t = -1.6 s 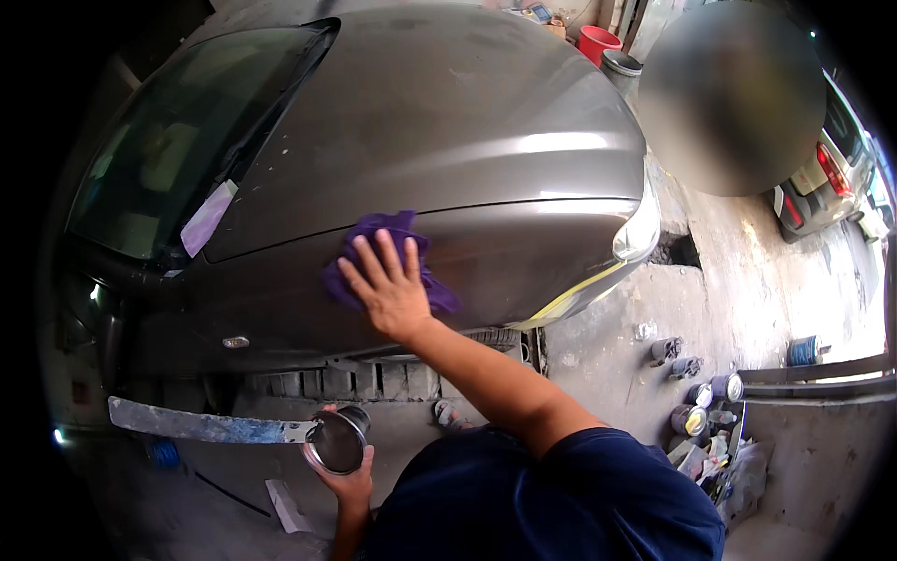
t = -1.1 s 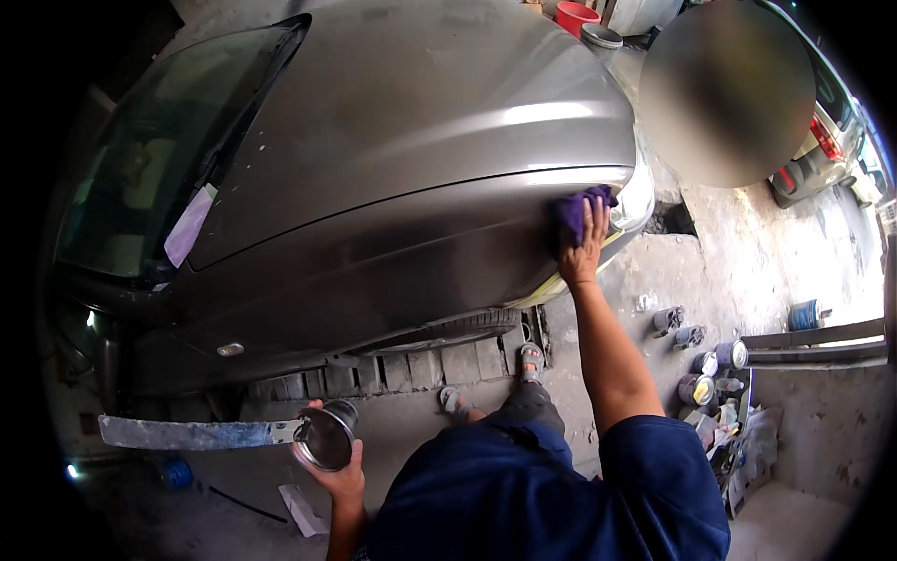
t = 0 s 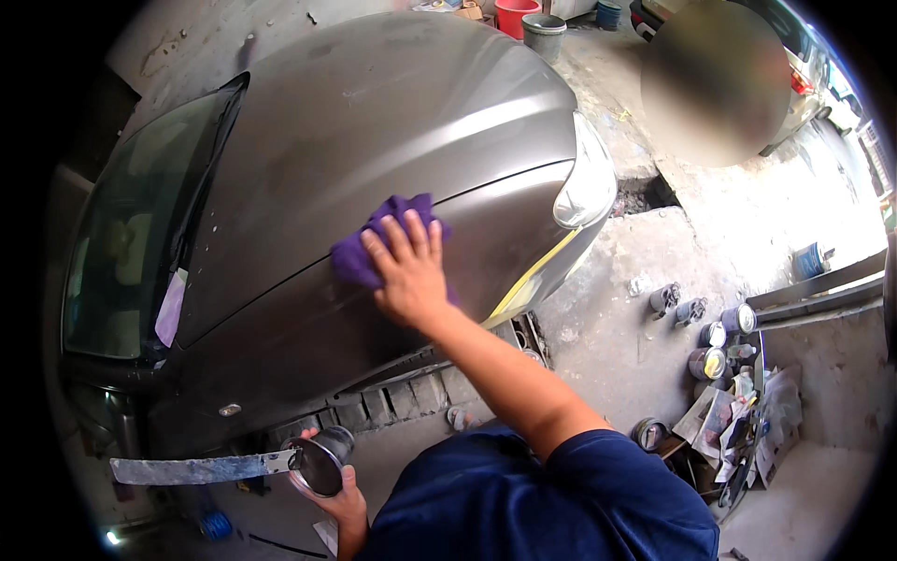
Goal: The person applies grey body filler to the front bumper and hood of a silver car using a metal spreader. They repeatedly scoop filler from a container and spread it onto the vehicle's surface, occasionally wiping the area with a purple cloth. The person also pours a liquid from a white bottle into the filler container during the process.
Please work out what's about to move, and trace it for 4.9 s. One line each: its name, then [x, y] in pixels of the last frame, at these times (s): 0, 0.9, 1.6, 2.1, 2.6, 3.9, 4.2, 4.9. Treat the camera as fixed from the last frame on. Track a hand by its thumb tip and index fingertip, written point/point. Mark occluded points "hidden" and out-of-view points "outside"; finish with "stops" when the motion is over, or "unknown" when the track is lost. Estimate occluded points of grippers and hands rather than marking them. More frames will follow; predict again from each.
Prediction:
purple cloth: [385, 238] [377, 217] [349, 298] [262, 279] [459, 170] [509, 121] [333, 167] [421, 220]
clear cup of grey paint: [320, 464] [335, 452] [325, 467] [330, 484] [328, 459] [356, 436] [344, 451] [321, 458]
long metal stirring spatula: [205, 470] [222, 478] [231, 496] [244, 515] [225, 483] [240, 475] [245, 494] [231, 495]
left hand: [349, 468]/[292, 444] [369, 449]/[303, 441] [352, 464]/[300, 461] [357, 480]/[304, 480] [351, 457]/[298, 455] [391, 428]/[324, 431] [369, 448]/[313, 453] [345, 457]/[295, 464]
right hand: [382, 284]/[376, 230] [368, 259]/[363, 212] [364, 323]/[334, 308] [272, 311]/[251, 281] [457, 186]/[452, 156] [503, 132]/[508, 109] [329, 196]/[320, 164] [432, 254]/[409, 213]

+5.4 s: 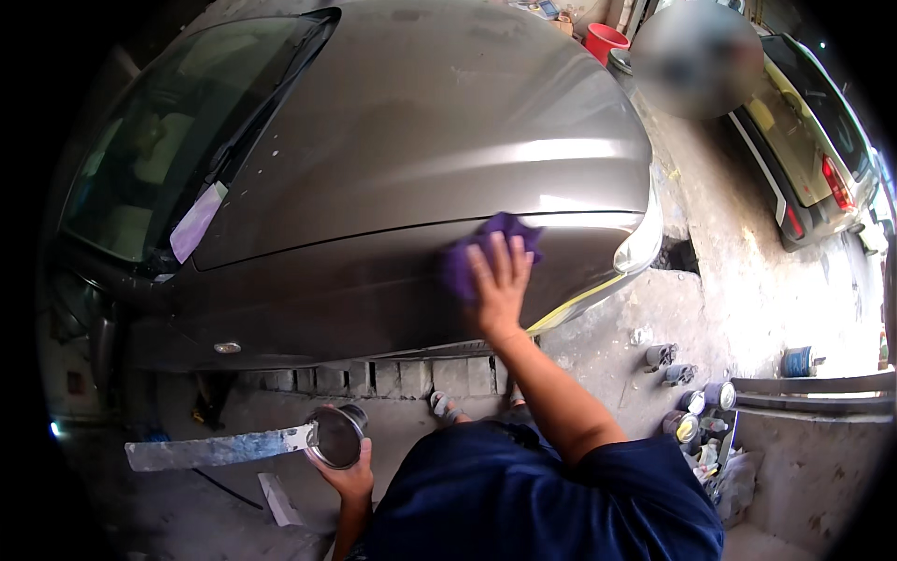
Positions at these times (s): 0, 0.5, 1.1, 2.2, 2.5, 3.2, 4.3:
purple cloth: [491, 252] [521, 291] [451, 204] [511, 133] [284, 223] [470, 241] [337, 302]
clear cup of grey paint: [336, 436] [325, 438] [323, 443] [335, 435] [330, 436] [338, 429] [315, 445]
long metal stirring spatula: [220, 450] [208, 452] [216, 459] [238, 461] [237, 469] [249, 466] [248, 498]
left hand: [366, 441]/[306, 424] [352, 443]/[297, 421] [353, 447]/[297, 427] [361, 438]/[310, 429] [359, 439]/[306, 431] [365, 435]/[316, 423] [338, 449]/[296, 439]
right hand: [469, 285]/[476, 249] [512, 314]/[511, 287] [432, 234]/[440, 192] [492, 144]/[502, 121] [285, 245]/[273, 221] [447, 266]/[445, 233] [338, 336]/[320, 319]

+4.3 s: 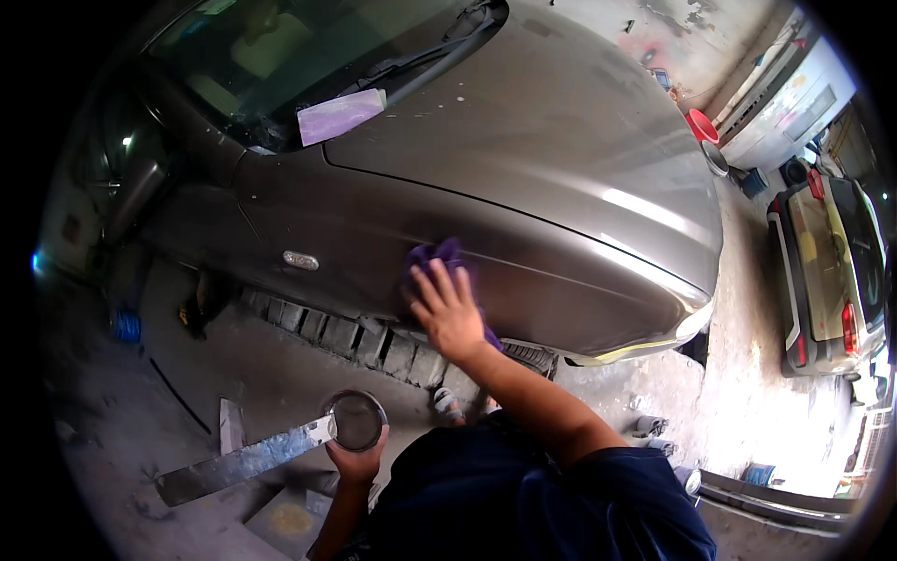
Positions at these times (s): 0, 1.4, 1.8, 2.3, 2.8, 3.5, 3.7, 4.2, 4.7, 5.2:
purple cloth: [439, 278] [495, 152] [650, 184] [547, 127] stops
clear cup of grey paint: [355, 421] [338, 386] [347, 373] [381, 353] [461, 347] [532, 315] [536, 310] [538, 301] stops
long metal stirring spatula: [249, 460] [236, 425] [239, 406] [248, 356] [325, 299] [429, 228] [466, 230] [529, 179] [522, 177] [522, 173]
left hand: [380, 432]/[334, 408] [364, 401]/[325, 362] [376, 393]/[337, 352] [407, 382]/[374, 334] [475, 378]/[462, 314] [470, 321]/[461, 284] [480, 248]/[472, 260] [531, 174]/[522, 194] [515, 146]/[511, 160] [517, 145]/[514, 160]
right hand: [432, 315]/[418, 288] [501, 160]/[498, 130] [657, 187]/[666, 163] [476, 234]/[475, 216] [440, 375]/[460, 321] [509, 333]/[547, 295] [516, 330]/[555, 293] [524, 326]/[555, 284] stops

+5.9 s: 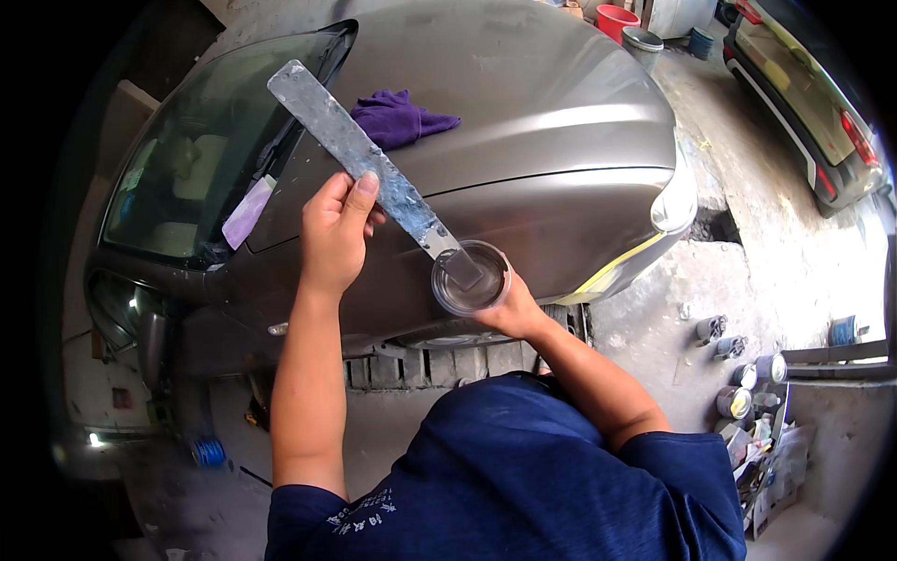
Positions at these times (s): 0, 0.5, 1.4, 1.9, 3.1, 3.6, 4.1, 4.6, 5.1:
clear cup of grey paint: [469, 278] [490, 314] [479, 333] [477, 319] [475, 288] [486, 264] [496, 257] [567, 278] [704, 347]
long metal stirring spatula: [371, 168] [384, 219] [361, 229] [373, 224] [479, 179] [506, 157] [512, 148] [597, 147] [736, 231]
left hand: [373, 175]/[383, 192] [394, 238]/[407, 247] [461, 382]/[440, 313] [515, 334]/[480, 295] [503, 295]/[453, 275] [515, 262]/[471, 253] [524, 257]/[475, 250] [592, 288]/[547, 257] [705, 370]/[708, 320]
right hand: [464, 312]/[470, 250] [487, 343]/[489, 282] [473, 366]/[476, 300] [503, 343]/[482, 288] [481, 203]/[494, 203] [518, 124]/[516, 131] [523, 110]/[523, 120] [602, 204]/[608, 194] [748, 286]/[746, 250]

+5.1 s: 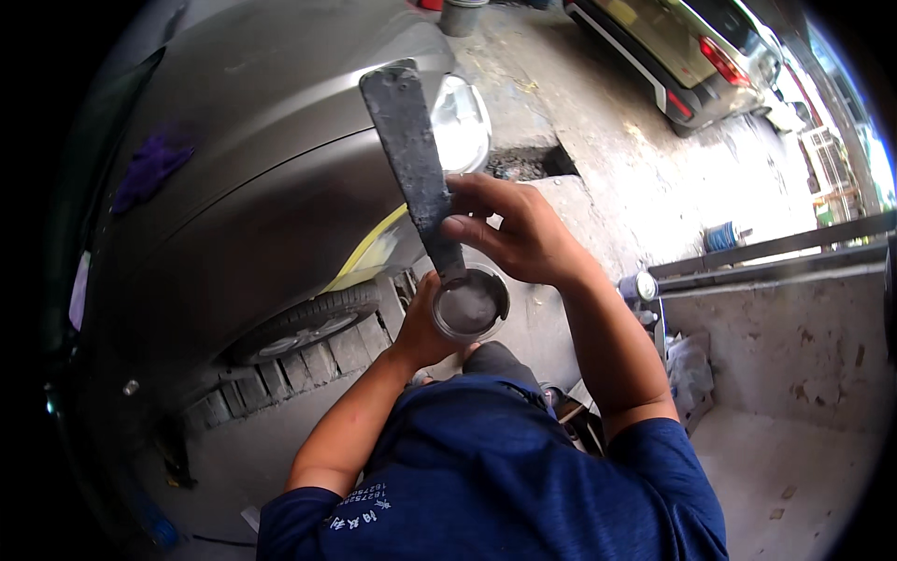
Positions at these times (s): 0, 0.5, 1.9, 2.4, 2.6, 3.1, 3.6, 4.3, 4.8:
clear cup of grey paint: [469, 303] [599, 245] [576, 216] [614, 210] [610, 214] [594, 231] [599, 231] [629, 241] [639, 243]
long metal stirring spatula: [418, 168] [535, 146] [550, 166] [546, 133] [544, 132] [560, 146] [567, 141] [624, 144] [644, 146]
paint can with pouring lid: [551, 265] [551, 265] [574, 284] [632, 342] [641, 338] [643, 343] [680, 289] [724, 229] [726, 226]
left hand: [482, 327]/[463, 273] [606, 268]/[601, 219] [590, 233]/[566, 196] [626, 230]/[613, 189] [621, 236]/[608, 192] [602, 251]/[588, 209] [608, 258]/[592, 207] [635, 260]/[621, 218] [638, 261]/[631, 215]
right hand: [453, 230]/[447, 185] [625, 285]/[621, 296] [583, 283]/[574, 290] [632, 332]/[636, 349] [643, 341]/[647, 354] [653, 338]/[657, 351] [703, 292]/[710, 304] [775, 227]/[776, 227] [780, 219]/[777, 217]

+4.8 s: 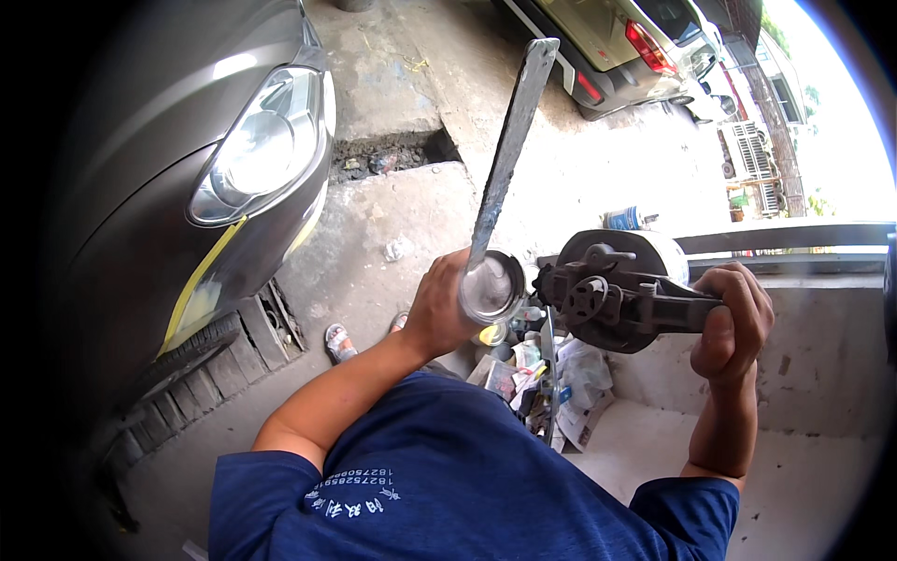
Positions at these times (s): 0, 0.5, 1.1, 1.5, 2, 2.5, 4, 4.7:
clear cup of grey paint: [491, 286] [493, 288] [491, 285] [493, 285] [489, 288] [450, 276] [499, 274] [451, 338]
long metal stirring spatula: [510, 150] [509, 150] [507, 148] [507, 148] [491, 150] [371, 193] [405, 189] [610, 283]
paint can with pouring lid: [617, 289] [613, 289] [615, 286] [616, 287] [611, 287] [562, 258] [448, 266] [448, 266]
left hand: [490, 308]/[478, 250] [499, 305]/[486, 254] [493, 307]/[480, 249] [495, 308]/[480, 249] [491, 310]/[478, 255] [459, 297]/[443, 245] [512, 293]/[500, 247] [467, 361]/[433, 311]
right hand: [713, 305]/[708, 288] [717, 305]/[715, 291] [686, 332]/[707, 292] [698, 315]/[706, 293] [672, 335]/[698, 282] [620, 244]/[604, 261] [550, 224]/[546, 212] [559, 348]/[585, 336]

